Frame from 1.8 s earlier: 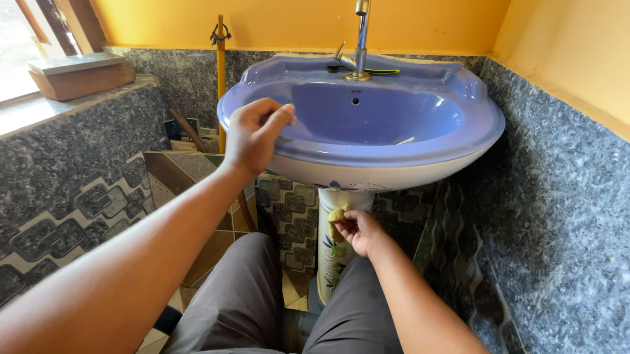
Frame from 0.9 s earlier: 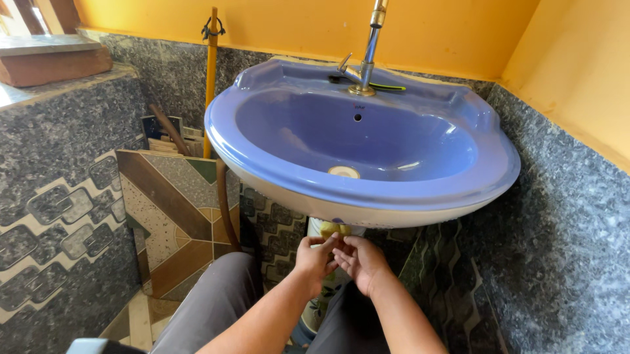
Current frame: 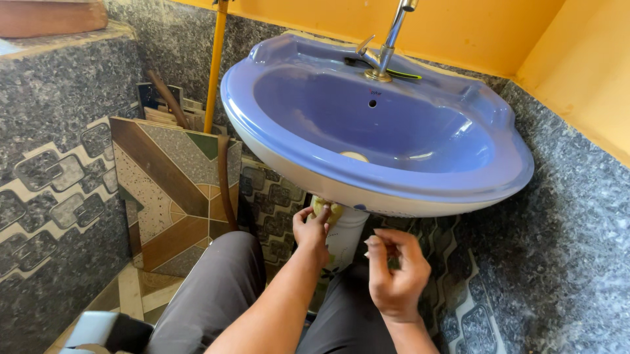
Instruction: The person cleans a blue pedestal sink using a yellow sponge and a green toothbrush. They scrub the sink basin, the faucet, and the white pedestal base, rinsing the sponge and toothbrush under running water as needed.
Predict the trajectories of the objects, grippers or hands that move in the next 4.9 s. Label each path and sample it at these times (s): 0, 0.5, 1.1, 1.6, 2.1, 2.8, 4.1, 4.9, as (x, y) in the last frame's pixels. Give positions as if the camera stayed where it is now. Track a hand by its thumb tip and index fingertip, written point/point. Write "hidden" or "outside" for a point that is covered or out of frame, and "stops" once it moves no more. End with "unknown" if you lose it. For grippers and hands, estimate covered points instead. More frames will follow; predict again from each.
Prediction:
yellow sponge: (327, 209) (327, 212) (327, 210) (318, 198) (313, 192) (301, 194) (305, 194) (308, 213)
left hand: (329, 210)/(314, 213) (326, 208)/(311, 205) (332, 215)/(317, 210) (328, 217)/(306, 195) (316, 205)/(304, 190) (299, 198)/(297, 185) (305, 202)/(298, 182) (306, 224)/(305, 208)
right hand: (372, 237)/(379, 231) (402, 125)/(418, 112) (389, 142)/(406, 131) (389, 142)/(400, 135) (385, 142)/(395, 137) (380, 142)/(388, 142) (389, 146)/(393, 155) (376, 145)/(384, 147)

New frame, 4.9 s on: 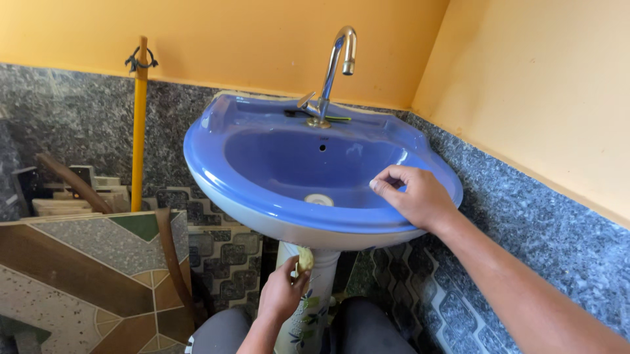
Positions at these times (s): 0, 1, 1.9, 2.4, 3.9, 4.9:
yellow sponge: (304, 261) (326, 133) (329, 134) (327, 141) (318, 136) (321, 137)
left hand: (307, 272)/(298, 257) (325, 133)/(322, 125) (307, 87)/(301, 90) (318, 105)/(312, 120) (303, 105)/(291, 90) (311, 114)/(307, 100)
right hand: (374, 185)/(376, 185) (340, 125)/(332, 113) (333, 124)/(326, 116) (335, 128)/(331, 121) (322, 120)/(320, 116) (324, 118)/(323, 115)

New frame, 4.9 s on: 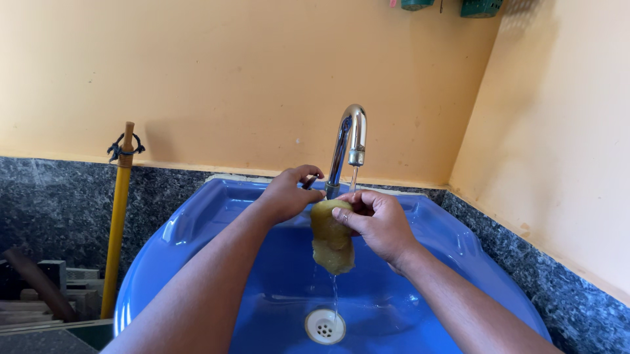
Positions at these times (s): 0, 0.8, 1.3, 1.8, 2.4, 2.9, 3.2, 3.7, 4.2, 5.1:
yellow sponge: (333, 236) (340, 228) (343, 241) (333, 243) (340, 232) (337, 234) (334, 233) (342, 222) stops
left hand: (322, 196)/(319, 176) (337, 186)/(334, 222) (343, 212)/(339, 229) (336, 229)/(332, 231) (339, 201)/(337, 220) (339, 224)/(336, 226) (337, 226)/(335, 222) (339, 227)/(336, 225) (337, 229)/(330, 232) (330, 242)/(331, 227)
right hand: (337, 211)/(337, 205) (352, 208)/(350, 198) (351, 214)/(347, 209) (344, 220)/(336, 215) (350, 219)/(343, 210) (351, 220)/(341, 210) (345, 217)/(337, 224) (346, 225)/(341, 213) (343, 231)/(336, 213) (338, 237)/(337, 242)

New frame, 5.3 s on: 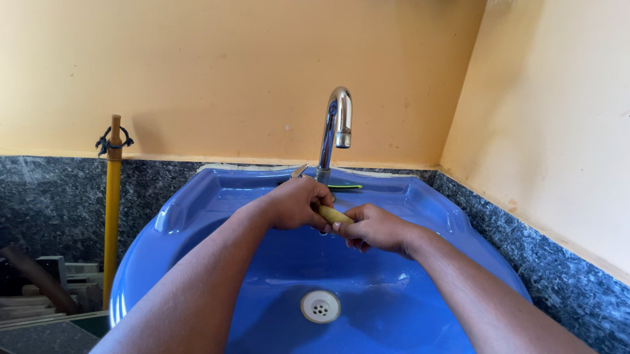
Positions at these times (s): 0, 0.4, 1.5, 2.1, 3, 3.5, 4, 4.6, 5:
yellow sponge: (334, 215) (334, 212) (329, 210) (334, 206) (325, 208) (336, 210) (353, 210) (335, 189) (331, 199)
left hand: (325, 232)/(326, 217) (324, 228)/(325, 210) (342, 214)/(321, 235) (344, 212)/(327, 225) (327, 217)/(318, 227) (328, 217)/(331, 216) (331, 204)/(335, 202) (333, 202)/(321, 212) (335, 206)/(322, 219)
right hand: (333, 229)/(336, 237) (333, 227)/(333, 227) (337, 227)/(338, 219) (341, 223)/(342, 219) (323, 219)/(317, 206) (337, 202)/(338, 218) (350, 192)/(353, 216) (343, 223)/(332, 173) (334, 210)/(333, 198)

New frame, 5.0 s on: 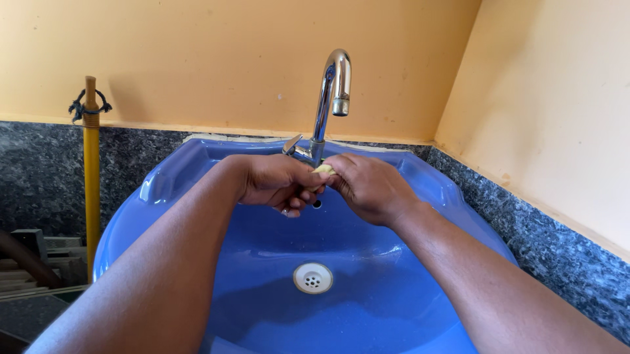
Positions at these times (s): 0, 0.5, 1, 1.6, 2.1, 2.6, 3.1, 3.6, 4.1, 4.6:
yellow sponge: (324, 171) (327, 169) (333, 175) (336, 179) (329, 181) (328, 194) (329, 179) (329, 182) (334, 180) (337, 183)
left hand: (328, 178)/(315, 191) (331, 179)/(318, 183) (322, 173)/(320, 173) (318, 171)/(318, 172) (319, 183)/(321, 172) (332, 186)/(317, 179) (334, 167)/(313, 181) (329, 158)/(313, 170) (331, 163)/(325, 168) (327, 163)/(324, 169)
right hand: (327, 182)/(325, 170) (337, 156)/(335, 184) (338, 157)/(343, 187) (340, 160)/(349, 185) (332, 184)/(335, 191) (338, 173)/(341, 195) (332, 190)/(331, 179) (330, 195)/(331, 182) (342, 163)/(330, 171) (345, 169)/(335, 166)

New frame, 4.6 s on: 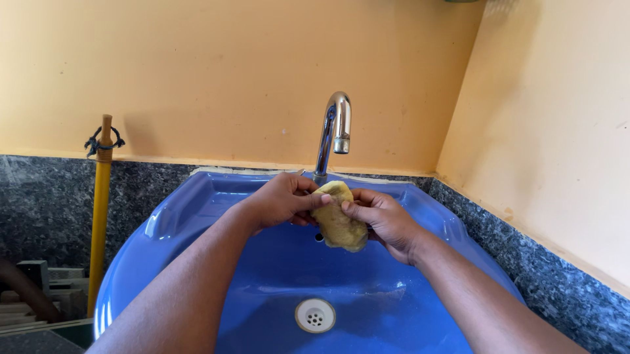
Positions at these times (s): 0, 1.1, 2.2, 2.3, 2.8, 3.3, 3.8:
yellow sponge: (339, 216) (339, 214) (332, 186) (341, 204) (311, 197) (309, 200) (328, 221)
left hand: (329, 197)/(326, 202) (294, 187)/(296, 170) (300, 192)/(305, 175) (299, 193)/(302, 177) (291, 187)/(298, 170) (297, 183)/(297, 171) (301, 169)/(294, 170)
right hand: (347, 203)/(337, 199) (351, 228)/(338, 212) (335, 174)/(337, 172) (340, 185)/(340, 176) (324, 199)/(314, 190) (319, 205)/(315, 197) (333, 214)/(324, 208)

